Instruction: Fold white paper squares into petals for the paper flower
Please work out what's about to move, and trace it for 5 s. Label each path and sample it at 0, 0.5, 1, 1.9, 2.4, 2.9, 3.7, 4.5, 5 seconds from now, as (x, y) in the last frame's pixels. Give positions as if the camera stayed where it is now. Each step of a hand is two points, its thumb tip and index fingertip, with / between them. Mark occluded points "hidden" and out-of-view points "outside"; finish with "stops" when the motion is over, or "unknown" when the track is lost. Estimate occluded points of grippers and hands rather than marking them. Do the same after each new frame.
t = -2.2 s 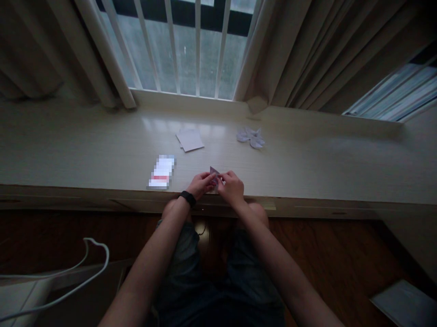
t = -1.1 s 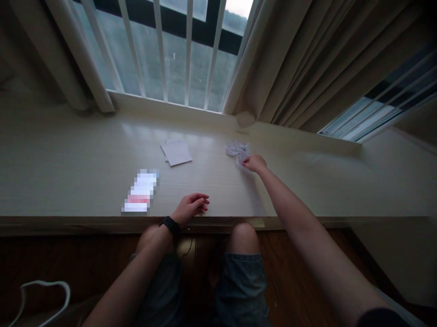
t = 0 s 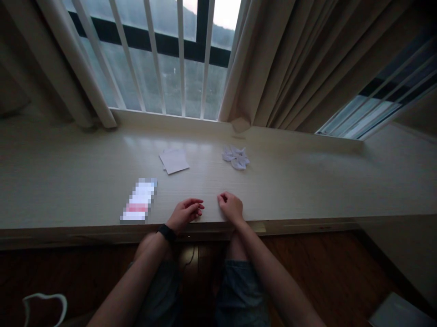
white paper square: (175, 161) (175, 161) (177, 159) (179, 164) (179, 161) (203, 177) (212, 200) (203, 202) (201, 202)
left hand: (201, 205)/(202, 202) (195, 191)/(191, 197) (183, 173)/(177, 167) (177, 166)/(175, 168) (180, 164)/(174, 166) (193, 178)/(193, 179) (203, 202)/(198, 194) (200, 195)/(198, 195) (201, 200)/(193, 186)
right hand: (221, 196)/(220, 200) (217, 203)/(217, 204) (217, 202)/(216, 203) (217, 201)/(217, 203) (218, 202)/(218, 204) (217, 200)/(219, 195) (227, 196)/(229, 194) (207, 214)/(204, 202) (205, 215)/(203, 205)

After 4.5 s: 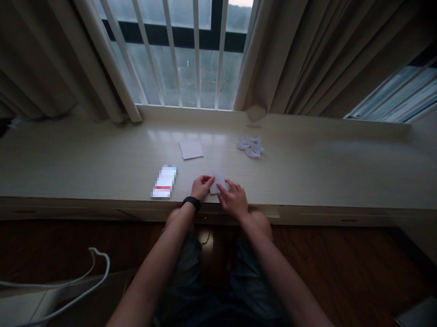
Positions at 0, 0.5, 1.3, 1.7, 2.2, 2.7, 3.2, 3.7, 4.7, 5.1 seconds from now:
white paper square: (217, 184) (216, 184) (220, 187) (220, 189) (220, 191) (221, 192) (222, 193) (222, 193) (221, 190) (217, 188)
left hand: (214, 178)/(212, 179) (216, 183)/(209, 171) (218, 183)/(214, 175) (219, 184)/(216, 176) (219, 184)/(216, 178) (219, 184)/(216, 179) (219, 184)/(217, 180) (219, 184)/(217, 180) (217, 180)/(216, 178) (216, 178)/(214, 177)
right hand: (221, 195)/(218, 184) (220, 196)/(217, 187) (220, 186)/(224, 175) (223, 181)/(224, 177) (224, 183)/(224, 179) (224, 182)/(224, 180) (224, 183)/(224, 180) (223, 183)/(224, 180) (224, 180)/(227, 172) (217, 189)/(215, 180)

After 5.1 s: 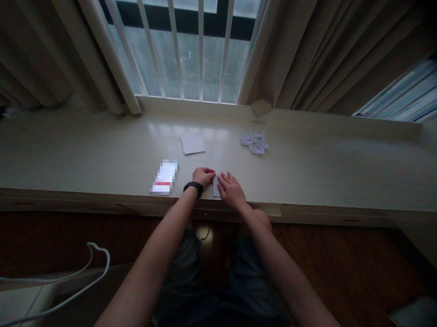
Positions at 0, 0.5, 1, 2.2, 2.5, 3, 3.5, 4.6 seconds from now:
white paper square: (219, 185) (219, 185) (218, 185) (219, 183) (219, 183) (214, 173) (220, 175) (219, 180)
left hand: (217, 174)/(215, 173) (216, 175)/(215, 174) (216, 174)/(214, 172) (216, 174)/(213, 169) (216, 174)/(213, 170) (206, 167)/(203, 164) (206, 165)/(204, 164) (212, 173)/(211, 167)
right hand: (219, 186)/(216, 177) (217, 188)/(217, 177) (217, 178)/(226, 166) (216, 175)/(217, 175) (216, 175)/(218, 176) (231, 164)/(225, 173) (226, 171)/(232, 165) (230, 180)/(227, 176)

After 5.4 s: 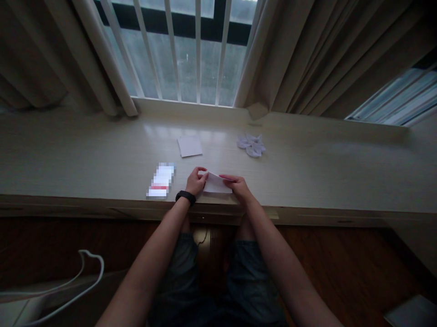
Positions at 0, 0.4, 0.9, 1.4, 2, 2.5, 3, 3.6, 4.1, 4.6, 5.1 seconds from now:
left hand: (210, 172)/(207, 172) (212, 174)/(206, 177) (214, 178)/(210, 178) stops
right hand: (223, 183)/(220, 178) (226, 187)/(220, 176) (216, 178)/(214, 173) (217, 184)/(218, 176) (220, 179)/(219, 174) stops

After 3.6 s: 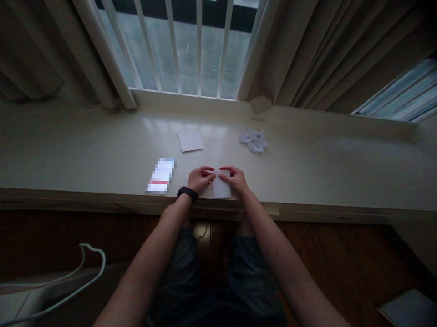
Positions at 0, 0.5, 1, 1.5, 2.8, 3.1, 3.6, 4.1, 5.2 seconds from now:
right hand: (220, 176)/(220, 170) (220, 175)/(222, 165) (220, 175)/(221, 166) (220, 175)/(221, 167) (221, 173)/(221, 168) (224, 170)/(225, 173) (221, 172)/(223, 177) (215, 182)/(215, 172) (219, 199)/(220, 179)

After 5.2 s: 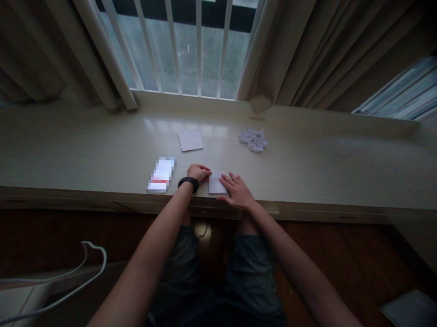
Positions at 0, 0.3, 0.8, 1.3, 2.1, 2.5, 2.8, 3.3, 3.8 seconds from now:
white paper square: (218, 183) (218, 181) (222, 173) (219, 178) (220, 181) (220, 180) (219, 179) (222, 184) (220, 196)
left hand: (213, 173)/(211, 171) (212, 174)/(210, 171) (212, 167)/(213, 170) (214, 177)/(212, 177) (216, 177)/(213, 178) (215, 177)/(213, 178) (215, 176)/(212, 178) (217, 177)/(214, 180) (219, 180)/(216, 182)
right hand: (219, 198)/(219, 178) (224, 191)/(220, 178) (226, 173)/(227, 177) (225, 175)/(228, 178) (226, 174)/(229, 176) (228, 170)/(228, 174) (227, 171)/(226, 176) (226, 172)/(227, 179) (218, 184)/(221, 189)

